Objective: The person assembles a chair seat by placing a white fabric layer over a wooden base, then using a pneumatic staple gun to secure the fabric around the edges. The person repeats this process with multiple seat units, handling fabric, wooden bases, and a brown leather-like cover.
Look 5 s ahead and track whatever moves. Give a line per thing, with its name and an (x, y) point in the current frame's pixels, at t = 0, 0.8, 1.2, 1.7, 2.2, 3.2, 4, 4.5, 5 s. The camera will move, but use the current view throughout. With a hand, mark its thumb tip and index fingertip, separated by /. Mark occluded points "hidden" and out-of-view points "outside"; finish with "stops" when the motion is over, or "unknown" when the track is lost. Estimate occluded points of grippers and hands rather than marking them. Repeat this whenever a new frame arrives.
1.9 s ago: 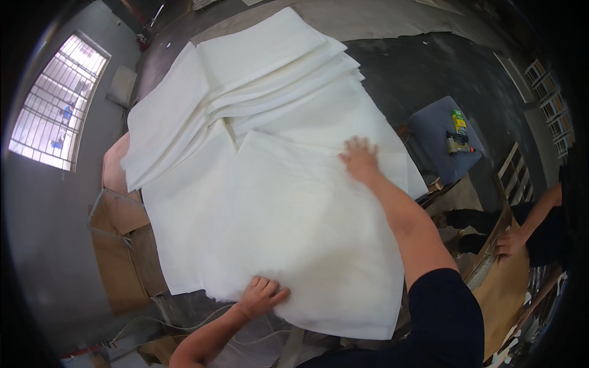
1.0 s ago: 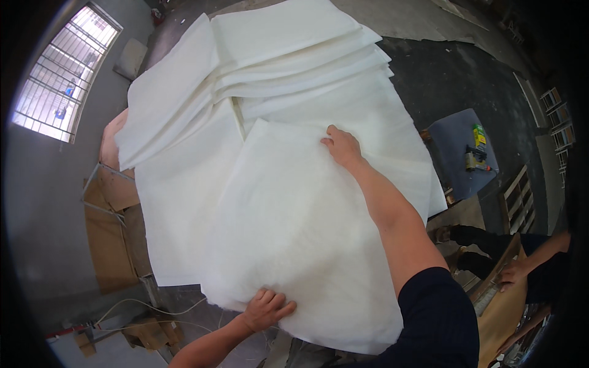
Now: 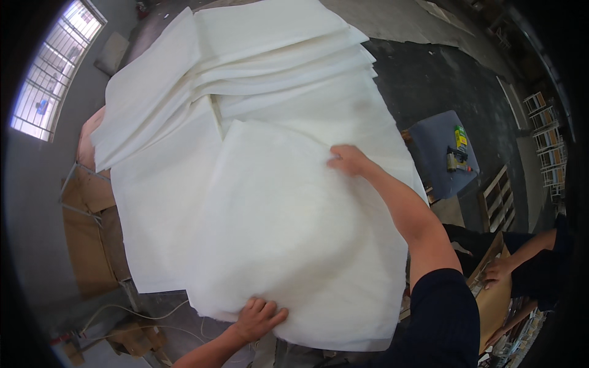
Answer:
white padding sheet: (294, 235) (306, 234) (307, 238) (303, 242) (316, 240) hidden (504, 264) (382, 323) outside
plywood seat base: hidden hidden hidden hidden hidden (440, 148) (535, 84) (427, 230) (530, 248)
left hand: (276, 317)/(285, 312) (273, 314)/(282, 310) (273, 316)/(281, 308) (279, 314)/(287, 310) (295, 322)/(307, 314) (465, 36)/(429, 10) unknown
right hand: (325, 163)/(330, 153) (362, 171)/(371, 164) (366, 177)/(371, 157) (342, 296)/(333, 270) (237, 187)/(245, 157) (461, 314)/(464, 302) (343, 340)/(364, 252) (466, 288)/(463, 247) unknown

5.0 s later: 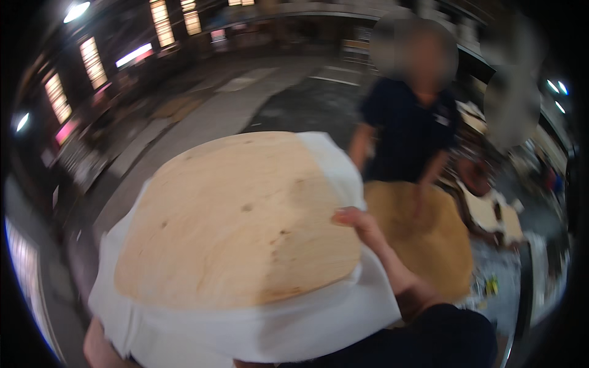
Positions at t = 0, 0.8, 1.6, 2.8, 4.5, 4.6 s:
white padding sheet: (294, 327) (437, 290) (426, 293) (435, 296) (429, 300) (429, 298)
plywood seat base: (239, 221) (417, 231) (417, 239) (420, 241) stops
left hand: (214, 289)/(224, 275) (335, 246)/(338, 237) (358, 264)/(360, 261) (369, 274)/(367, 260) (361, 253)/(360, 253) (362, 252)/(361, 252)
right hand: (337, 216)/(323, 209) (464, 239)/(451, 231) (459, 260)/(458, 248) (451, 268)/(458, 257) (461, 259)/(462, 257) (461, 259)/(462, 257)

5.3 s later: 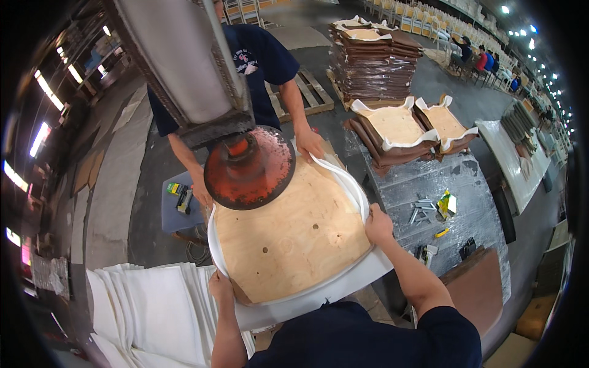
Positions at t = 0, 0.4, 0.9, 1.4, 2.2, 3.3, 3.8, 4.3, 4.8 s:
white padding sheet: (322, 290) (322, 291) (321, 294) (317, 293) (316, 292) (310, 294) (314, 288) (304, 289) (304, 289)
brown leather cover with tan backing: (331, 156) (331, 156) (331, 156) (331, 156) (331, 156) (321, 297) (320, 295) (307, 298) (307, 298)
left hand: (217, 264)/(224, 270) (216, 263)/(222, 270) (215, 267)/(226, 278) (218, 265)/(223, 268) (219, 262)/(223, 271) (226, 265)/(227, 275) (232, 265)/(231, 275) (253, 249)/(249, 251) (259, 258)/(255, 257)
right hand: (368, 215)/(370, 208) (368, 216)/(370, 211) (368, 216)/(369, 210) (367, 213)/(364, 212) (366, 211)/(369, 214) (359, 214)/(368, 218) (358, 220)/(364, 212) (309, 247)/(301, 222) (314, 242)/(312, 221)

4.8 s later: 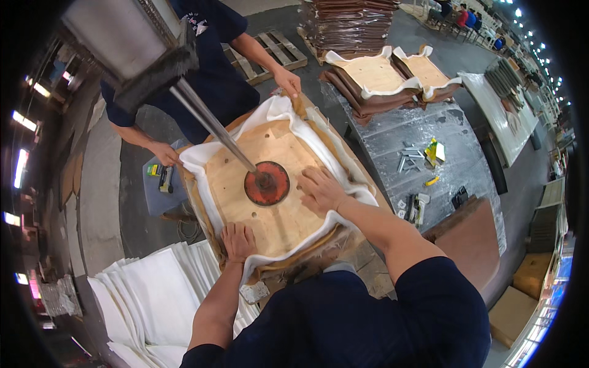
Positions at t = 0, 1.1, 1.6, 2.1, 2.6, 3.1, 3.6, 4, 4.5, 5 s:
white padding sheet: (299, 247) (301, 239) (307, 233) (311, 221) (311, 221) (317, 222) (319, 209) (320, 209) (327, 204) (330, 199)
brown leather cover with tan backing: (304, 256) (304, 251) (309, 245) (310, 239) (309, 240) (326, 234) (332, 218) (331, 214) (336, 207) (336, 210)
gray pneumatic staple gun: (417, 208) (417, 208) (417, 208) (417, 208) (415, 210) (426, 219) (369, 226) (353, 201) (355, 198) (354, 203)
left hand: (248, 222)/(244, 222) (265, 252)/(277, 262) (249, 250)/(264, 257) (312, 253)/(305, 236) (317, 238)/(306, 225) (328, 234)/(322, 232) (330, 213)/(323, 216) (333, 218)/(322, 216) (338, 214)/(329, 210) (336, 210)/(331, 209)
right hand: (302, 197)/(297, 176) (319, 226)/(323, 243) (335, 204)/(334, 221) (397, 221)/(393, 225) (413, 214)/(419, 213) (418, 220)/(420, 214) (360, 232)/(363, 227) (342, 207)/(350, 207) (345, 204)/(353, 202) (346, 212)/(355, 211)

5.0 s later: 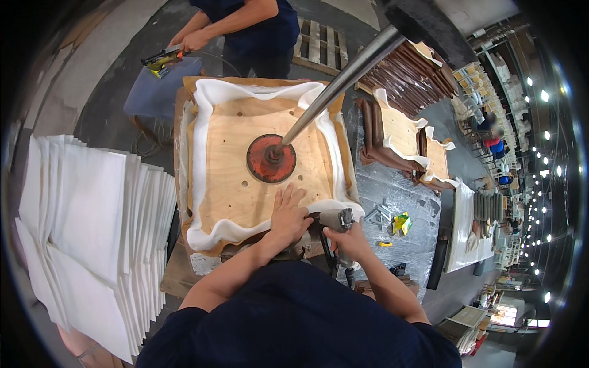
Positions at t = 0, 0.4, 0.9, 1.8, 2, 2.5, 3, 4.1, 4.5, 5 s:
white padding sheet: (308, 208) (309, 209) (308, 210) (303, 213) (284, 217) (279, 220) (281, 223) (291, 222) (308, 206) (313, 201)
brown leather cover with tan backing: (308, 221) (309, 221) (308, 220) (309, 222) (292, 225) (286, 228) (280, 232) (303, 224) (313, 217) (316, 213)
gray pneumatic staple gun: (335, 226) (332, 225) (330, 223) (333, 237) (332, 233) (329, 236) (322, 253) (281, 240) (331, 247) (338, 231)
left hand: (311, 222)/(306, 217) (311, 221)/(306, 217) (309, 220)/(304, 217) (294, 238)/(287, 232) (268, 247)/(264, 233) (259, 242)/(254, 235) (262, 233)/(256, 230) (266, 229)/(261, 227) (301, 228)/(298, 218) (314, 221)/(305, 212)
right hand: (322, 229)/(328, 232) (320, 227)/(327, 232) (318, 225)/(325, 227) (319, 239)/(325, 233) (318, 235)/(326, 228) (316, 236)/(328, 227) (303, 251)/(310, 248) (265, 245)/(280, 229) (316, 246)/(321, 246) (325, 232)/(329, 233)

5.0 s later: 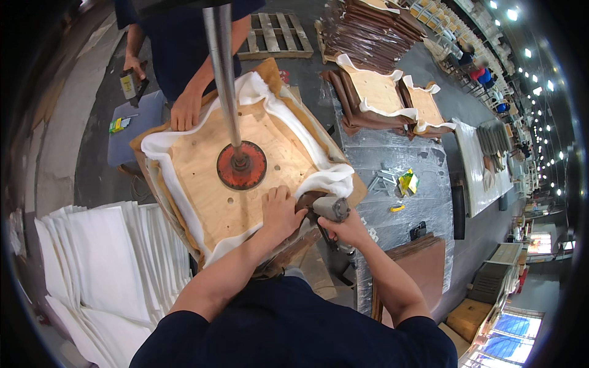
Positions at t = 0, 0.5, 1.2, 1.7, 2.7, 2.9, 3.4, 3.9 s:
white padding sheet: (300, 191) (302, 192) (300, 191) (300, 193) (296, 197) (293, 201) (293, 203) (290, 206)
brown leather cover with tan backing: (306, 202) (305, 205) (303, 204) (302, 208) (298, 212) (294, 214) (294, 217) (290, 219)
gray pneumatic staple gun: (330, 215) (325, 205) (324, 202) (322, 203) (313, 212) (312, 211) (309, 217) (307, 222)
left hand: (305, 211)/(295, 205) (303, 206)/(299, 203) (302, 207)/(295, 206) (300, 213)/(294, 211) (296, 217)/(290, 212) (290, 219)/(284, 217) (291, 221)/(285, 218) (286, 224)/(280, 223)
right hand: (318, 220)/(324, 219) (316, 213)/(324, 210) (313, 210)/(322, 205) (310, 210)/(318, 199) (300, 222)/(308, 210) (300, 222)/(308, 212) (297, 225)/(305, 214) (296, 232)/(305, 227)

